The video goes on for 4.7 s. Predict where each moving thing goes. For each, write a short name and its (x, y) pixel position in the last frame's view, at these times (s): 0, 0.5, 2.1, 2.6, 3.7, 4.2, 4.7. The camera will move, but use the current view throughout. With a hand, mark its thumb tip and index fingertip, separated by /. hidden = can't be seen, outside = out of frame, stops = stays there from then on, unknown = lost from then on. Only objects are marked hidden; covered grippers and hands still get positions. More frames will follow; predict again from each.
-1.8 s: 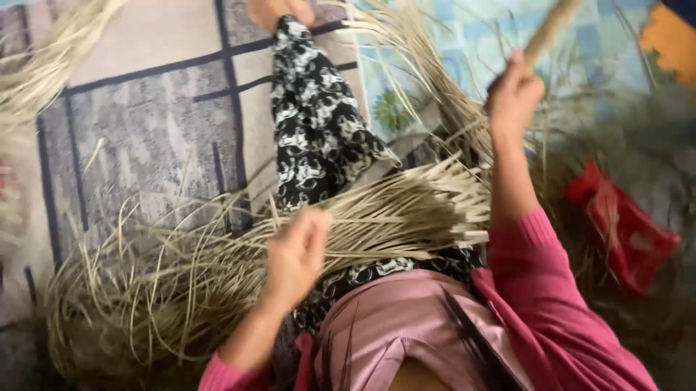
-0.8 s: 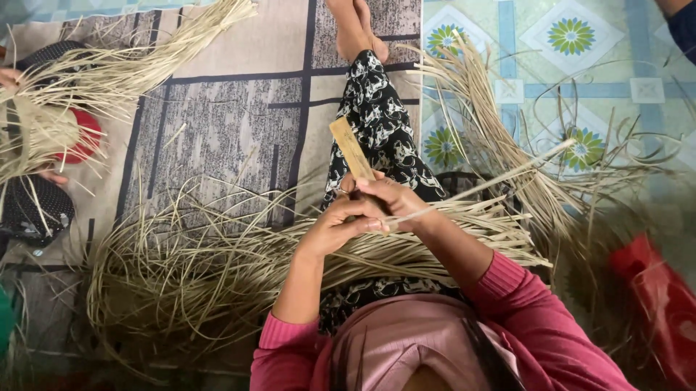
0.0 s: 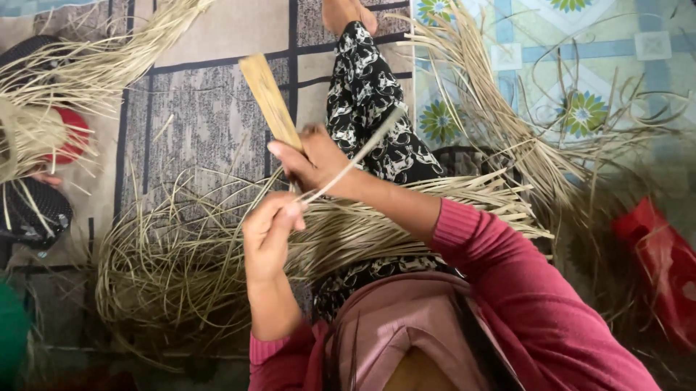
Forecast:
flat bamboo scraper: (274, 111) (296, 91) (470, 78) (378, 117) (389, 163) (499, 131) (453, 178)
pale dried leaf strip: (348, 168) (232, 211) (280, 202) (392, 170) hidden hidden hidden
left hand: (296, 206)/(307, 205) (166, 285)/(132, 289) unknown
right hand: (275, 150)/(296, 182) (288, 121)/(313, 149) (458, 102)/(454, 119) (377, 152)/(400, 170) (389, 189)/(402, 195) (479, 157)/(490, 180) (450, 196)/(465, 205)

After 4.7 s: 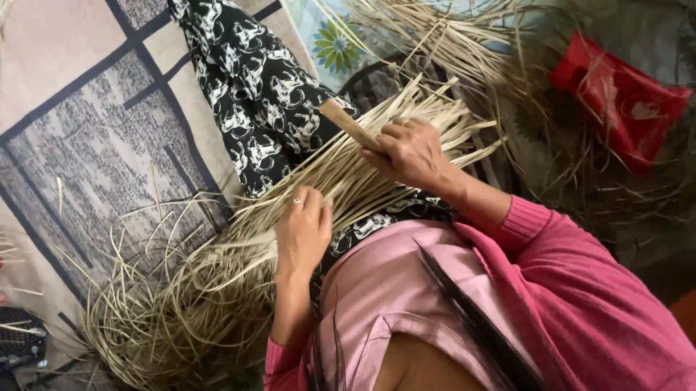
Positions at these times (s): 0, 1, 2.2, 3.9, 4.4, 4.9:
flat bamboo scraper: (356, 130) (376, 93) outside hidden outside outside
pale dried leaf strip: hidden hidden hidden outside outside (289, 31)
left hand: (326, 201)/(321, 202) (364, 188)/(354, 160) (324, 78)/(313, 73) (105, 50)/(122, 52) (253, 18)/(270, 27) (262, 101)/(274, 95)
right hand: (362, 153)/(383, 153) (390, 112)/(397, 117) outside unknown

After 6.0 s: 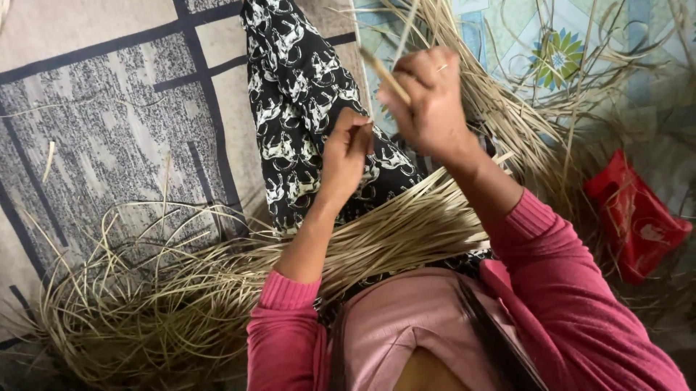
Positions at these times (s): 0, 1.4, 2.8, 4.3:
flat bamboo scraper: (389, 79) (497, 29) (358, 114) (468, 2)
pale dried leaf strip: (394, 67) (439, 140) (421, 85) (432, 127)
left hand: (369, 128)/(372, 130) (396, 207)/(399, 219) (377, 170)/(376, 184) (393, 198)/(400, 207)
right hand: (376, 84)/(381, 76) (485, 27)/(495, 59) (360, 144)/(384, 154) (451, 29)/(469, 29)

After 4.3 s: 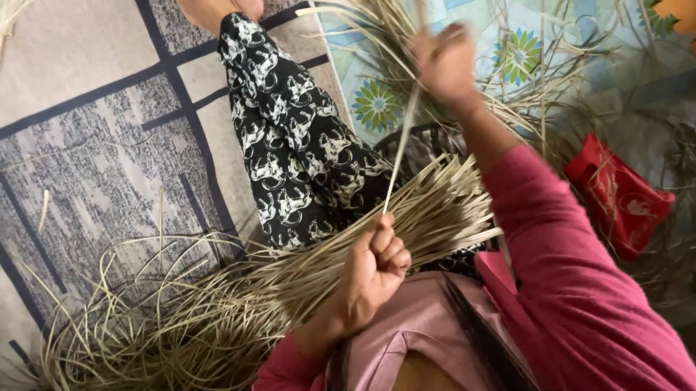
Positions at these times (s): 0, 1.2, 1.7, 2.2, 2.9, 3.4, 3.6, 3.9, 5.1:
flat bamboo scraper: (421, 20) (444, 23) (327, 168) (430, 33) (346, 109) (325, 133) (324, 158) (377, 70) (402, 52)
pale dried leaf strip: (403, 139) (405, 135) (409, 128) (414, 149) (378, 177) (370, 118) (385, 114) (393, 178) (370, 169)
left hand: (374, 212)/(382, 221) (374, 209)/(384, 220) (372, 199)/(373, 211) (390, 224)/(385, 239) (383, 208)/(381, 218) (359, 200)/(359, 204) (359, 200)/(361, 207) (396, 248)/(391, 262) (327, 234)/(332, 232)
right hand: (409, 45)/(426, 43) (436, 32)/(436, 53) (335, 183)/(362, 184) (414, 53)/(437, 74) (367, 117)/(374, 126) (341, 157)/(364, 169) (328, 180)/(357, 181) (398, 79)/(402, 82) (396, 71)/(407, 101)

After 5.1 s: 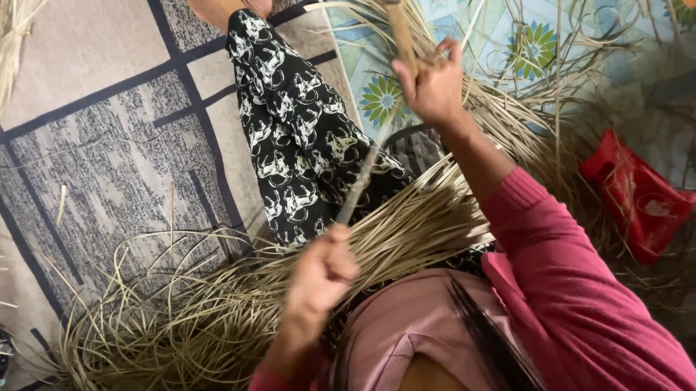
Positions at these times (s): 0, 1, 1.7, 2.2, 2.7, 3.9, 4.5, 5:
flat bamboo scraper: (403, 41) hidden (338, 120) (336, 120) (387, 70) (420, 44) (353, 98) (417, 72)
pale dried leaf strip: (370, 163) (391, 141) (365, 178) (366, 177) (391, 167) (384, 173) (374, 173) (379, 162)
left hand: (326, 229)/(331, 227) (348, 181)/(351, 186) (366, 201)/(374, 209) (353, 187)/(359, 189) (371, 223)/(376, 230) (363, 212)/(359, 203) (368, 192)/(364, 189) (362, 199)/(359, 195)

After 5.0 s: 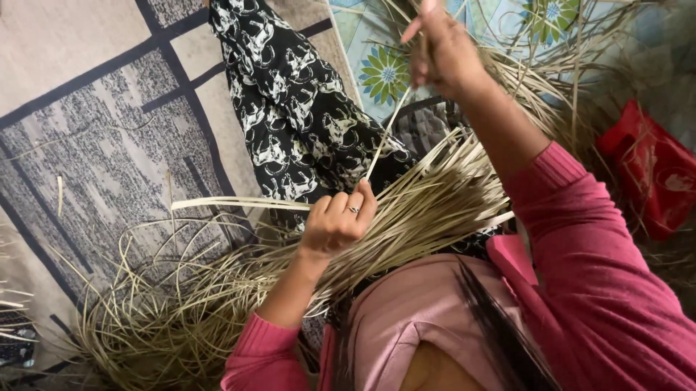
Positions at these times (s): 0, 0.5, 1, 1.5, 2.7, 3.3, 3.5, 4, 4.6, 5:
flat bamboo scraper: (423, 38) (328, 122) (330, 102) (420, 13) (354, 41) (314, 73) (291, 119) (284, 134) (396, 16) (295, 111)
pale dried leaf strip: (382, 143) (366, 179) (369, 170) (349, 148) (360, 155) (328, 151) (395, 105) (392, 105) (351, 157) (349, 166)
left hand: (364, 184)/(360, 179) (366, 178)/(366, 179) (361, 185)/(365, 188) (322, 181)/(326, 181) (340, 218)/(346, 217) (271, 184)/(263, 172) (323, 171)/(325, 164) (337, 185)/(343, 186) (323, 208)/(322, 213) (345, 201)/(348, 200)
right hand: (426, 8)/(407, 42) (341, 154)/(374, 175) (342, 117)/(369, 133) (413, 19)/(418, 43) (359, 59)/(382, 86) (331, 112)/(359, 138) (309, 158)/(343, 163) (300, 150)/(328, 153) (397, 43)/(402, 68) (317, 126)/(313, 108)

